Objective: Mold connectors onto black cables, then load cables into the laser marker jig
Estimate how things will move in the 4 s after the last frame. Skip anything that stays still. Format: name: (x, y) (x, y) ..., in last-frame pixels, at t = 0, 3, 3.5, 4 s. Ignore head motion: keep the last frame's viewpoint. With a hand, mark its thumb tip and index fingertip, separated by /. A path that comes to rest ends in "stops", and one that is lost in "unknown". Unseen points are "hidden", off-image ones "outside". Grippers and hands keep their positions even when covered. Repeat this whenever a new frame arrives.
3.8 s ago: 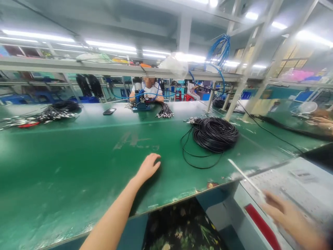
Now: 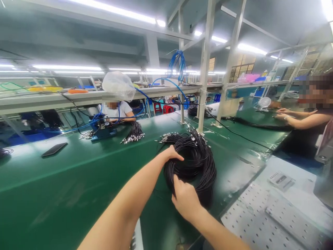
coiled black cable bundle: (193, 165) (181, 154) (180, 153) (167, 136)
looped black cable bundle with connectors: (185, 170) (97, 197) stops
left hand: (184, 157)/(178, 148) (135, 156)/(134, 158) (174, 158)/(163, 152) (162, 145)/(157, 141)
right hand: (176, 193)/(173, 175) (194, 152)/(202, 150) (188, 154)/(191, 152) (172, 137)/(174, 137)

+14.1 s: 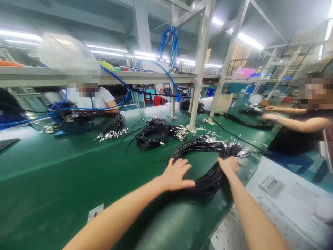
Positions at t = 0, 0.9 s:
looped black cable bundle with connectors: (208, 169) (198, 169)
left hand: (193, 181)/(190, 164) (141, 221)/(146, 202)
right hand: (219, 157)/(230, 156) (173, 180)/(176, 182)

